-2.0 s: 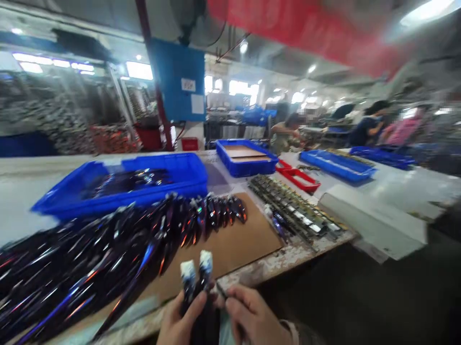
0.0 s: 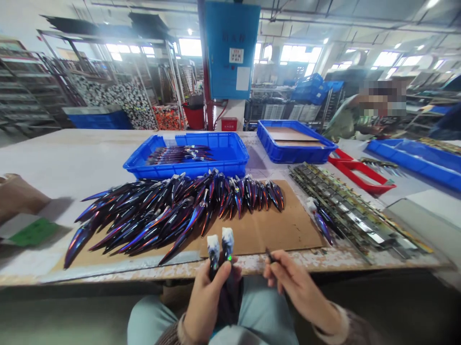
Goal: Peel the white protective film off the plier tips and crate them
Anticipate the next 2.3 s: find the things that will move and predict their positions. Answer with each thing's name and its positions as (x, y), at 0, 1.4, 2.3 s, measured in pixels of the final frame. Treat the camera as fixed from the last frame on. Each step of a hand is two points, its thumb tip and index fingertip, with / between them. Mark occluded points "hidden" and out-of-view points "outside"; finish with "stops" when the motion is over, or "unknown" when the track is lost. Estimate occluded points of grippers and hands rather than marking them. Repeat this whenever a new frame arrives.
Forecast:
thin dark metal hand tool: (272, 260) (309, 207) (269, 263)
iridescent pointed piece with white film tip: (320, 222) hidden (249, 254)
left hand: (230, 262)/(230, 257) (237, 241)/(244, 239) (250, 241)/(257, 244)
right hand: (274, 264)/(267, 270) (302, 207)/(305, 203) (261, 266)/(256, 263)

